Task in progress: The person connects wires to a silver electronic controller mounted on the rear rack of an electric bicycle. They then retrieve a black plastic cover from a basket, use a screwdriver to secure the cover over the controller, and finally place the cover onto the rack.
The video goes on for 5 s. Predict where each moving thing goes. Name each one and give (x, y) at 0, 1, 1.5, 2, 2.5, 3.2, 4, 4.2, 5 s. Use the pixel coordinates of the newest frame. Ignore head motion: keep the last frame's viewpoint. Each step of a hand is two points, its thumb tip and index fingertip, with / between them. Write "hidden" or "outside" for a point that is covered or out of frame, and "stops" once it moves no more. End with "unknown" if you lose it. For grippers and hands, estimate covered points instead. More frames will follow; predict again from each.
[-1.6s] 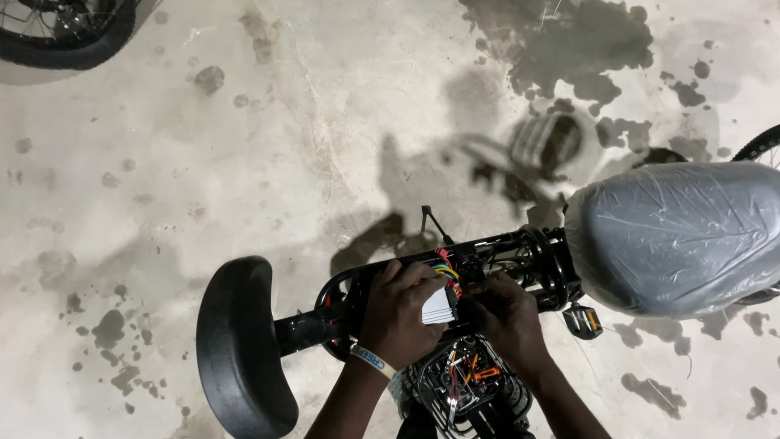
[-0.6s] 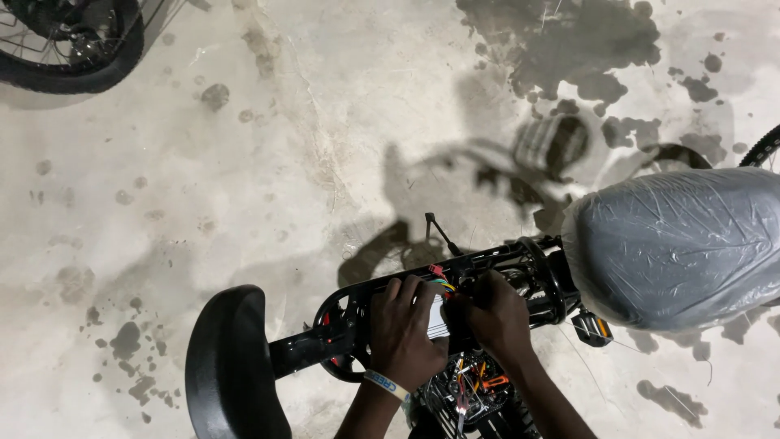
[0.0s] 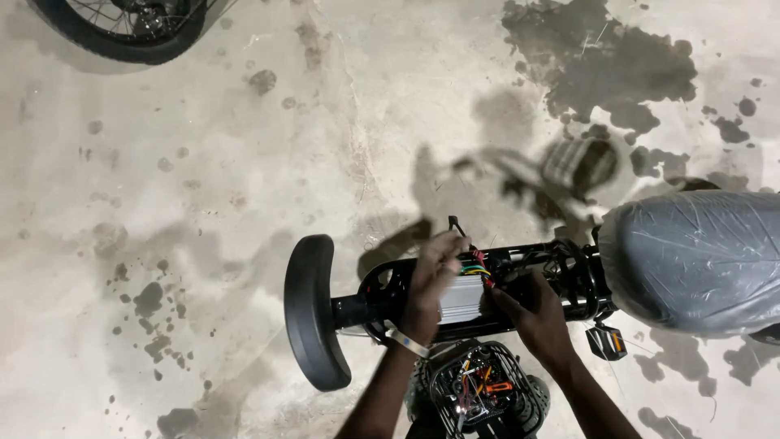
silver controller box with colored wires: (459, 299) (444, 285) (459, 273) (452, 299) (452, 301) (460, 305) stops
left hand: (455, 265)/(457, 232) (419, 283)/(404, 254) (434, 271)/(419, 255) (416, 304)/(417, 259) (420, 301)/(420, 260) (449, 298)/(445, 288) (461, 296)/(457, 289) (459, 295)/(455, 283) (461, 288)/(453, 285)
right hand: (493, 292)/(505, 286) (445, 314)/(451, 267) (452, 305)/(462, 251) (462, 321)/(436, 278) (456, 309)/(441, 285) (515, 291)/(517, 282) (509, 301)/(517, 310) (500, 303)/(483, 290) (505, 291)/(498, 287)

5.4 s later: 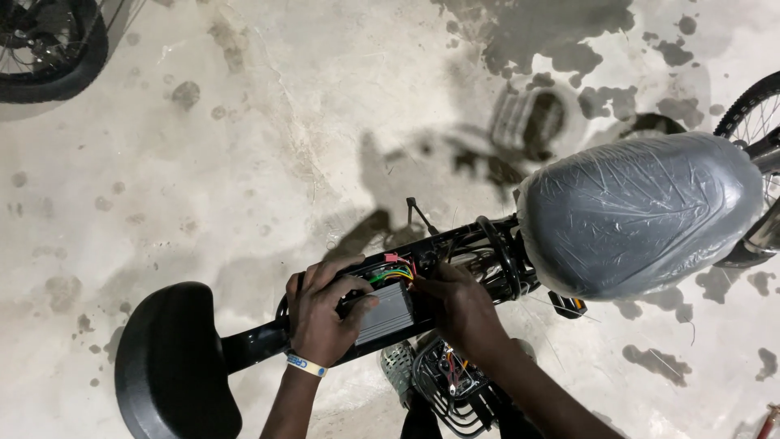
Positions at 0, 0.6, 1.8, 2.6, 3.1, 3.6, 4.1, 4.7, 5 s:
left hand: (377, 296)/(371, 291) (399, 324)/(381, 283) (410, 328)/(390, 275) (414, 334)/(400, 272) (429, 303)/(426, 280) (419, 292)/(416, 280) (418, 272)/(400, 247) (410, 280)/(402, 253) (410, 280)/(400, 251)
right hand: (427, 304)/(408, 291) (423, 302)/(418, 261) (422, 302)/(408, 266) (423, 294)/(419, 300) (432, 303)/(419, 281) (440, 308)/(428, 287) (424, 325)/(418, 280) (418, 339)/(416, 285) (412, 344)/(408, 295)

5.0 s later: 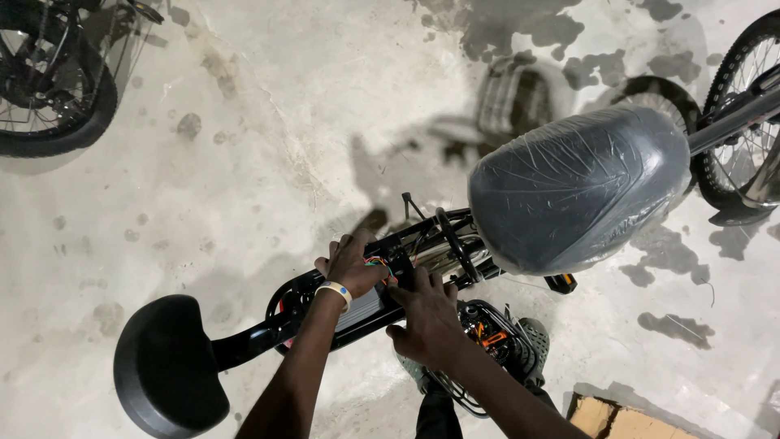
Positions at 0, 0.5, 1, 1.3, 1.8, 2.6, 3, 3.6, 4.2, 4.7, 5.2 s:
left hand: (386, 274)/(377, 248) (388, 279)/(378, 247) (388, 272)/(378, 242) (385, 268)/(378, 243) (382, 260)/(377, 238) (373, 291)/(354, 257) (374, 288)/(355, 252) (378, 287)/(358, 251) (378, 286)/(360, 252) (360, 278)/(346, 258) (365, 279)/(340, 250)
right hand: (391, 332)/(385, 288) (380, 330)/(390, 299) (376, 325)/(390, 274) (397, 334)/(391, 284) (385, 283)/(402, 289) (361, 279)/(385, 260) (377, 283)/(388, 255) (382, 268)/(398, 255) (387, 266)/(413, 245) (382, 260)/(394, 268) (400, 265)/(410, 271)

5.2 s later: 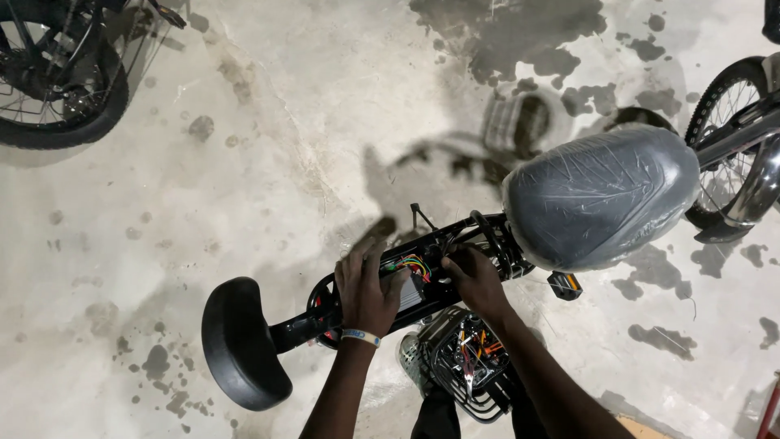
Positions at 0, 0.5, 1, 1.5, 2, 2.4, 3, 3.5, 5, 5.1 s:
silver controller box with colored wires: (397, 293) hidden hidden hidden hidden (379, 283) (387, 292) (387, 292) hidden hidden
black wire basket of tools: (472, 362) (472, 362) (472, 362) (472, 362) (472, 362) (472, 362) (472, 362) (481, 359) (693, 335) (711, 330)
red-handled scissors: (467, 367) (467, 367) (467, 367) (467, 367) (467, 367) (467, 367) (467, 367) (467, 367) (746, 313) (767, 301)
left hand: (411, 268)/(386, 242) (387, 258)/(381, 249) (395, 242)/(385, 255) (418, 267)/(397, 242) (420, 271)/(397, 243) (420, 275)/(402, 245) (480, 333)/(442, 302) (509, 396)/(495, 387) (750, 302)/(732, 293) (766, 290)/(750, 283)
right hand: (438, 259)/(445, 265) (402, 219)/(417, 208) (407, 246)/(413, 241) (417, 289)/(416, 262) (425, 306)/(431, 268) (449, 322)/(447, 282) (524, 335)/(509, 297) (572, 369)/(568, 364) outside outside

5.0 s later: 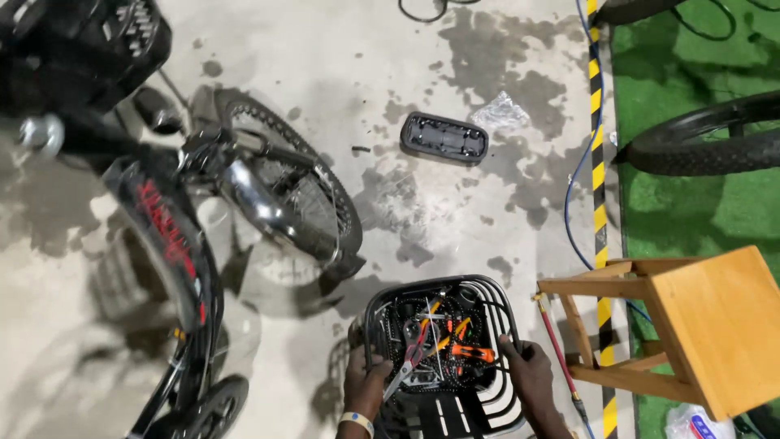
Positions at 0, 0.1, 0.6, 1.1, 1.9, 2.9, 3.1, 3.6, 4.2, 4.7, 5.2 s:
black wire basket of tools: (441, 356) (453, 332) (437, 264) (423, 239) (425, 231) (446, 347) (423, 411) outside outside outside outside
black oblong padded cover: (444, 138) (444, 138) (444, 138) (447, 138) (465, 137) (416, 307) (406, 342) outside outside outside outside
red-handled scissors: (409, 359) (423, 322) (424, 248) (411, 239) (411, 239) hidden hidden outside outside hidden hidden
left hand: (388, 362)/(379, 353) (401, 328)/(393, 321) (403, 261)/(397, 263) (407, 238)/(381, 236) (414, 239)/(395, 240) (429, 401)/(429, 409) outside outside outside outside outside
right hand: (502, 336)/(507, 350) (510, 304)/(517, 329) (484, 209)/(491, 225) (451, 169)/(449, 155) (464, 147)/(471, 135) unknown

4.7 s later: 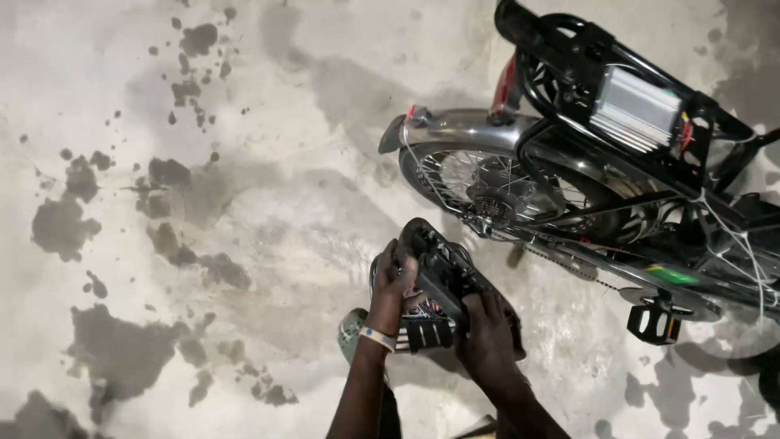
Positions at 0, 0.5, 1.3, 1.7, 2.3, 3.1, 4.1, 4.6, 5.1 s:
black oblong padded cover: (457, 283) (445, 271) (565, 275) (588, 263) (408, 251) (347, 278) (381, 297) (412, 303) (412, 303)
red-handled scissors: hidden hidden hidden hidden hidden (396, 312) (454, 324) (450, 337) (510, 318)
left hand: (411, 268)/(397, 245) (362, 277)/(346, 223) (453, 226)/(448, 192) (491, 209)/(490, 179) (383, 269)/(365, 260) (333, 307)/(315, 306) (386, 322)/(352, 301) (495, 269)/(494, 294) (604, 265)/(599, 288)
right hand: (457, 323)/(459, 307) (512, 328)/(545, 306) (716, 302)/(642, 291) (722, 256)/(664, 255) (577, 280)/(563, 287) (411, 312)/(407, 294) (458, 330)/(475, 320) (531, 359)/(525, 347) (550, 356)/(554, 342)

